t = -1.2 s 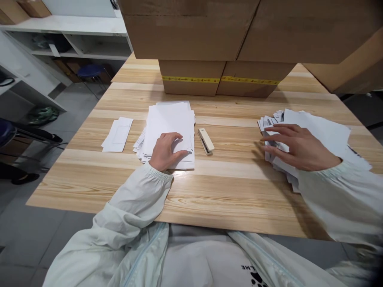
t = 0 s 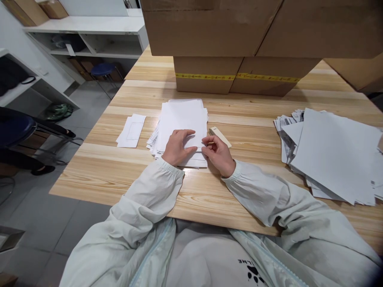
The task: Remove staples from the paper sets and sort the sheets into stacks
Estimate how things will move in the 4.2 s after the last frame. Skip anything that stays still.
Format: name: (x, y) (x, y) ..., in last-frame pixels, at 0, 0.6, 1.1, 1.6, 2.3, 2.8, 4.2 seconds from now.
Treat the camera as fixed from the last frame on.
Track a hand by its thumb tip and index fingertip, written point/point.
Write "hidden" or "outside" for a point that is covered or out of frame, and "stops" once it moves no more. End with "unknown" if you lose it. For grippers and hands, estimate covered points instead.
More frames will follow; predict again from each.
white paper set: (183, 125) (183, 125) (183, 124) (183, 124) (182, 124) (182, 124) (206, 141)
left hand: (194, 147)/(195, 134) (193, 147)/(195, 134) (188, 139)/(190, 132) (185, 137)/(192, 131) (188, 142)/(193, 139) (192, 146)/(193, 138) (216, 173)/(221, 173)

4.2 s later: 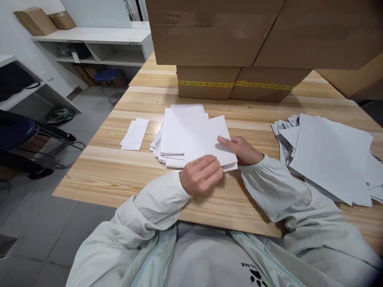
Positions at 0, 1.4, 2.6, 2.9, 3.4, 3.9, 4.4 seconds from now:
white paper set: (208, 143) (248, 164) (247, 170) (249, 177) (266, 187) (270, 181) (266, 174)
left hand: (219, 174)/(223, 174) (206, 150)/(217, 148) (235, 169)/(239, 154) (234, 166)/(215, 133) (257, 192)/(254, 181) (257, 186)/(258, 172) (248, 177)/(250, 165)

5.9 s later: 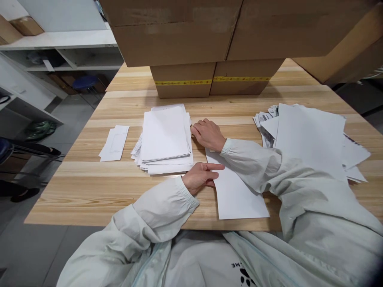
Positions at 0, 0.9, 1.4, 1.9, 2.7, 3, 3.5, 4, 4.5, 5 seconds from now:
white paper set: (238, 190) (240, 194) (322, 116) (301, 142) stops
left hand: (222, 178)/(226, 168) (219, 192)/(233, 185) (182, 148)/(188, 145) (178, 156)/(176, 141) (180, 155)/(176, 142) (180, 154)/(176, 142) (180, 155)/(176, 141) (171, 144)/(170, 148) (175, 148)/(173, 147) (172, 146)/(173, 146)
right hand: (192, 128)/(194, 134) (269, 164)/(264, 156) (337, 122)/(327, 131) unknown

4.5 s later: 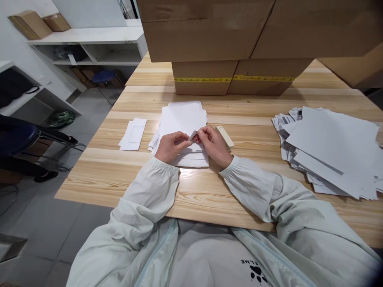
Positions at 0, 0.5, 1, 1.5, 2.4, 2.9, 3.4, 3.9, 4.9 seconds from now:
white paper set: (182, 125) (182, 126) (181, 126) (182, 127) (185, 127) (229, 156) (227, 159) (248, 154) (227, 168)
left hand: (193, 142)/(190, 141) (190, 140)/(190, 140) (190, 141)/(189, 139) (179, 135)/(182, 124) (197, 147)/(201, 147) (168, 127)/(194, 127) (204, 147)/(212, 147) (199, 143)/(211, 144) (215, 166)/(220, 160)
right hand: (198, 130)/(198, 135) (199, 128)/(200, 135) (200, 128)/(201, 135) (196, 133)/(198, 134) (203, 119)/(200, 136) (240, 150)/(237, 146) (255, 150)/(248, 158) (267, 142)/(268, 160) (236, 164)/(236, 158)

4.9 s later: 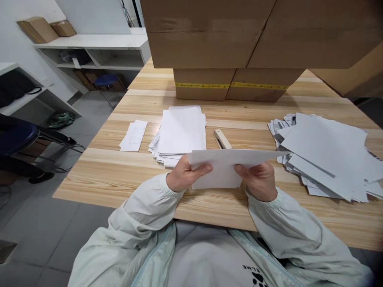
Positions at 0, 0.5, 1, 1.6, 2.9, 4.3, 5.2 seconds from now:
white paper set: (224, 167) (236, 165) (239, 155) (236, 158) (258, 179) (254, 187) (320, 143)
left hand: (213, 165)/(218, 160) (226, 167)/(224, 164) (231, 151)/(225, 153) (231, 151)/(222, 151) (240, 179)/(249, 170) (232, 189)/(251, 186) (192, 152)/(193, 140)
right hand: (233, 165)/(233, 159) (244, 165)/(243, 164) (241, 163)/(245, 158) (241, 162)/(245, 157) (270, 164)/(269, 163) (268, 172)/(261, 163) (288, 132)/(289, 126)

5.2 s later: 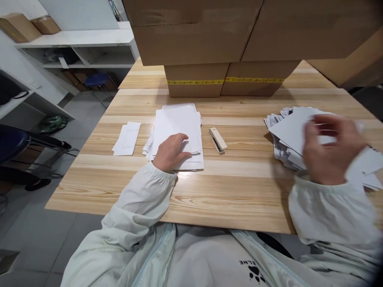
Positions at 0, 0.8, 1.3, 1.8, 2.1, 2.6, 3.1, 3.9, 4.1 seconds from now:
left hand: (188, 153)/(188, 140) (184, 146)/(187, 140) (189, 152)/(187, 140) (191, 154)/(188, 141) (185, 145)/(187, 140) (183, 141)/(188, 139) (184, 144)/(189, 141) (181, 142)/(185, 140) (168, 135)/(168, 134)
right hand: (284, 129)/(285, 123) (202, 142)/(201, 141) (201, 142)/(198, 140) (201, 141)/(199, 138) (200, 138)/(199, 135) (187, 141)/(190, 138) (182, 141)/(191, 141) (184, 141)/(189, 142) (186, 143)/(190, 148)

